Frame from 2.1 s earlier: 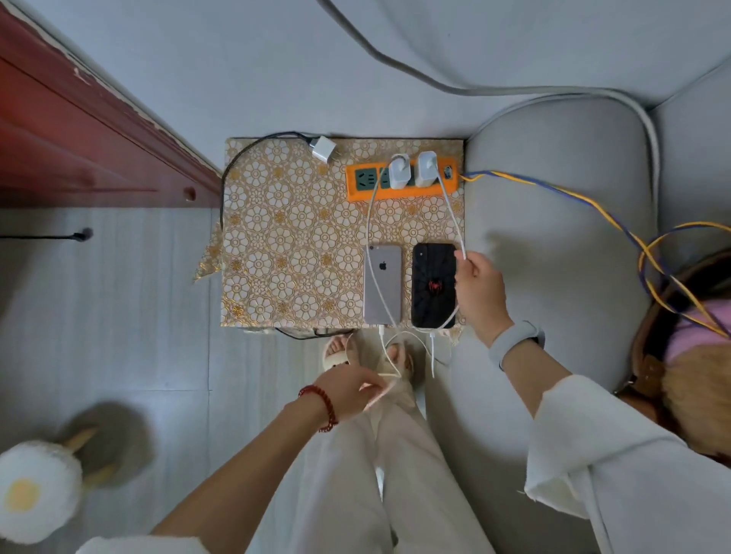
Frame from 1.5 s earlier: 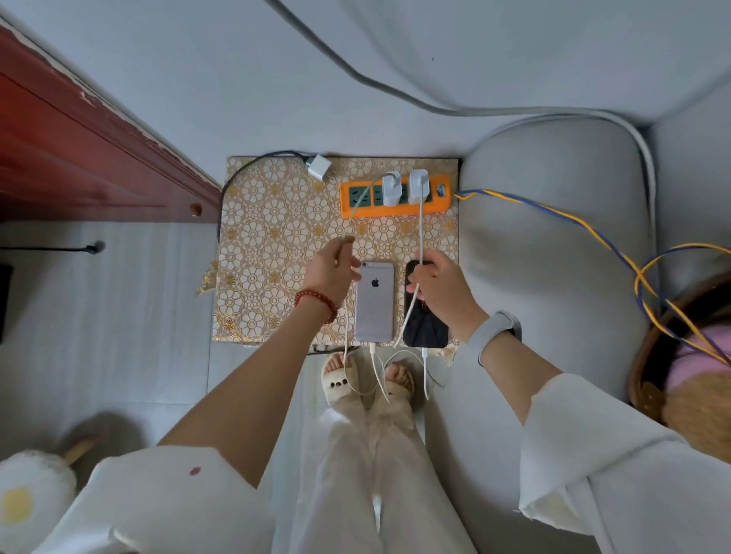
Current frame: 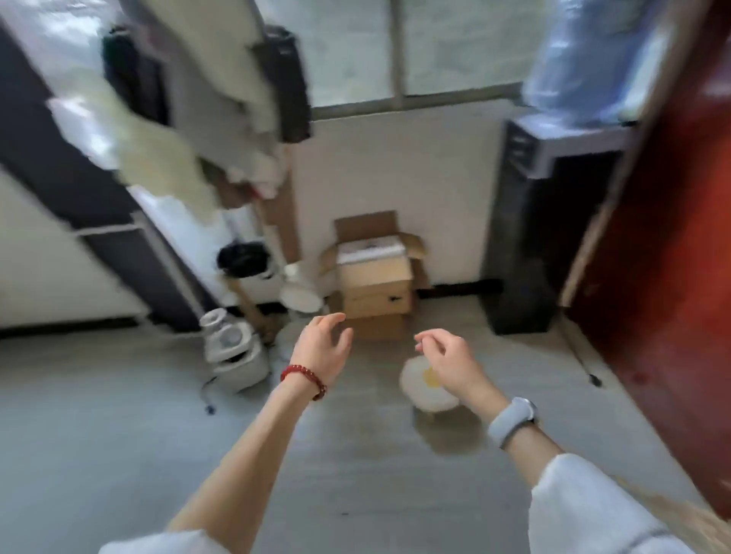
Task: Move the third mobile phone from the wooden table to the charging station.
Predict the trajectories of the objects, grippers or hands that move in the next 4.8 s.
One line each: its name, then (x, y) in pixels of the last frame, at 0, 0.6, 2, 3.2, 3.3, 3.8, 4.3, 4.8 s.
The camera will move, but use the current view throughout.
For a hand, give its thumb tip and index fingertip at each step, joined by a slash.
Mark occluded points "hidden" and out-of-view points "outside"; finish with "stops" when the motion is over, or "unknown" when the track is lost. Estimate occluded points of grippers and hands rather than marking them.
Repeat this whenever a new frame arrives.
blue smartphone: hidden outside outside outside outside outside outside (49, 402)
left hand: (349, 329)/(343, 315) outside outside outside outside outside outside (84, 347)/(110, 336)
right hand: (425, 340)/(412, 342) outside outside outside outside outside outside (40, 413)/(51, 417)

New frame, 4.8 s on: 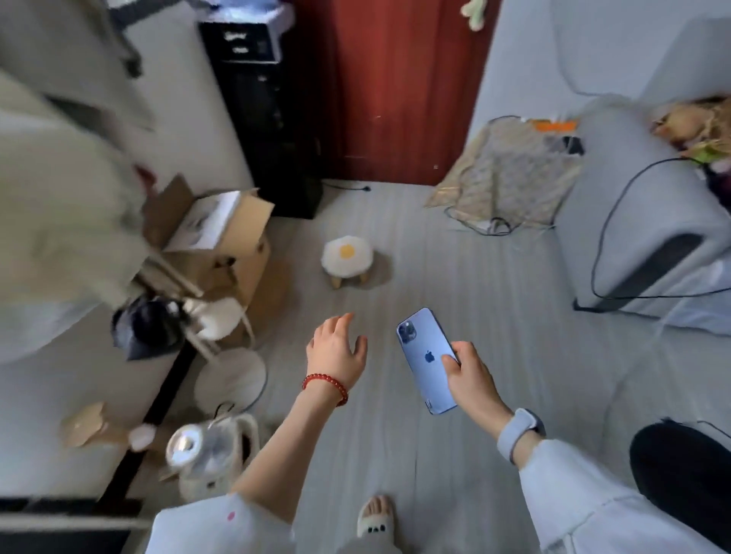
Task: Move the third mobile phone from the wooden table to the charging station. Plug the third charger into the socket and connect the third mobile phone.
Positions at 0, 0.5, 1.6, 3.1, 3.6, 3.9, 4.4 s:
blue smartphone: (429, 360) (518, 201) (549, 89) (530, 141) stops
small white charger plug: hidden (524, 119) (524, 119) (524, 119) (534, 122) (540, 124) (547, 120)
black multi-head charging cable: (463, 222) (463, 222) (463, 222) (508, 117) (498, 108) (505, 108) (513, 104)
left hand: (361, 336)/(348, 315) (475, 187)/(470, 178) (516, 88)/(513, 89) (507, 116)/(506, 118) (499, 100)/(499, 104) (504, 104)/(504, 105) (513, 99)/(512, 102)
right hand: (448, 355)/(447, 353) (531, 204)/(532, 208) (554, 92)/(554, 93) (530, 115)/(530, 109) (531, 114)/(533, 118) (542, 105)/(543, 110) (552, 106)/(549, 109)

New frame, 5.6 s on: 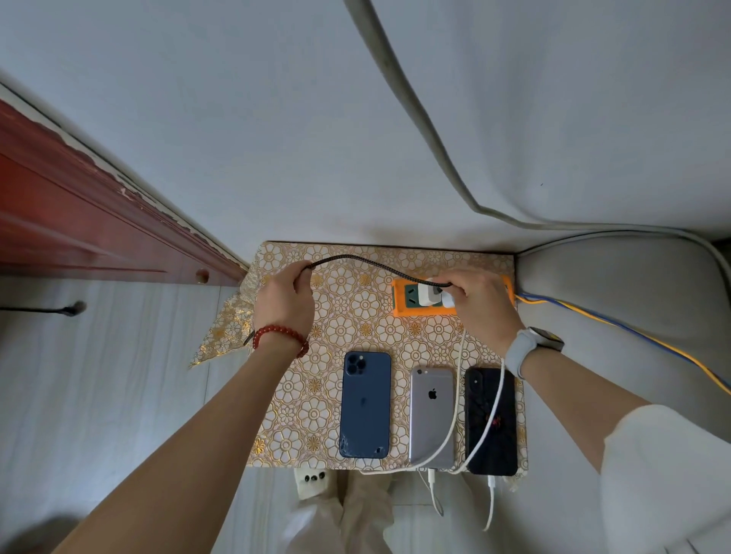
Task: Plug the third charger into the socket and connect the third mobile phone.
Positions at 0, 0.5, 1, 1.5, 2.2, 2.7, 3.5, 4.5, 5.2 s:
black multi-head charging cable: (316, 264) (307, 266) (305, 257) (306, 261) (299, 338) (223, 428) (233, 481) outside outside
left hand: (303, 267)/(312, 261) (291, 271)/(301, 265) (288, 263)/(298, 258) (291, 267)/(301, 261) (299, 339)/(306, 335) (192, 471)/(200, 479) outside/(244, 504) (117, 543)/outside outside
right hand: (452, 284)/(436, 276) (437, 286)/(437, 283) (432, 290)/(429, 285) (440, 297)/(432, 287) (390, 340)/(363, 300) (392, 329)/(385, 299) (253, 544)/outside outside outside

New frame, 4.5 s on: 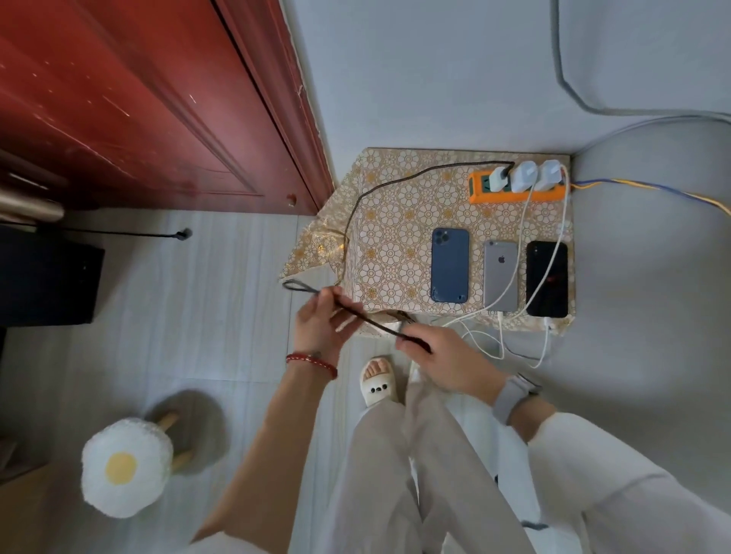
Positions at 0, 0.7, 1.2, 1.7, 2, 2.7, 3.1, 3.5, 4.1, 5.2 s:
black multi-head charging cable: (339, 291) (341, 297) (340, 296) (319, 289) (345, 288) (332, 302) (314, 300) (332, 286) (343, 292) (364, 203)
left hand: (331, 290)/(344, 293) (370, 327)/(372, 326) (393, 329)/(397, 311) (379, 315)/(382, 306) (390, 311)/(391, 308) (356, 337)/(358, 334) (345, 348)/(348, 342) (423, 299)/(421, 284) (401, 342)/(388, 339) (441, 282)/(432, 276)
right hand: (399, 339)/(394, 347) (407, 334)/(400, 344) (423, 328)/(417, 344) (451, 326)/(439, 336) (453, 333)/(452, 335) (522, 256)/(506, 261) (459, 288)/(448, 287) (416, 329)/(409, 333) (456, 353)/(453, 354) (479, 277)/(471, 288)

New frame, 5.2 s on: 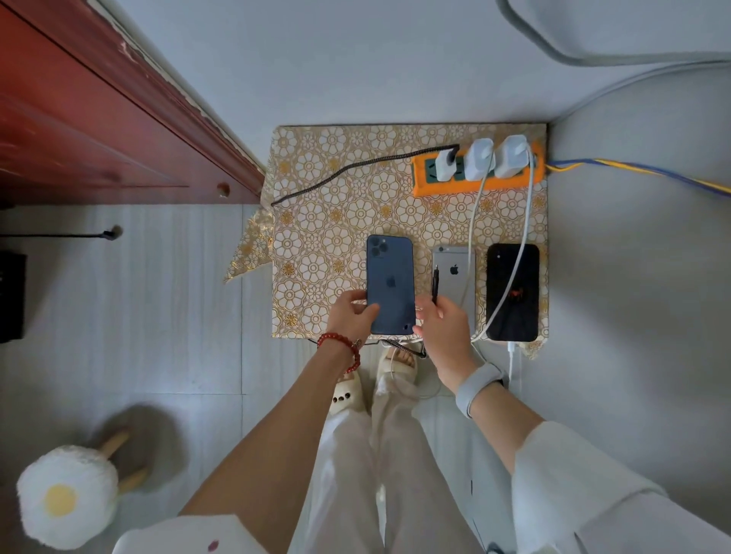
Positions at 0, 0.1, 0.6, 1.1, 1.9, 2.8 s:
blue smartphone: (391, 284) (392, 288) (372, 272) (371, 266) (401, 294) (404, 291)
left hand: (374, 305)/(367, 295) (373, 305)/(376, 295) (360, 295)/(368, 284) (360, 290)/(367, 276) (377, 319)/(383, 304) (392, 319)/(377, 295)
right hand: (422, 298)/(413, 312) (429, 308)/(419, 313) (393, 336)/(383, 347) (393, 330)/(385, 351) (429, 344)/(418, 353) (461, 345)/(446, 325)

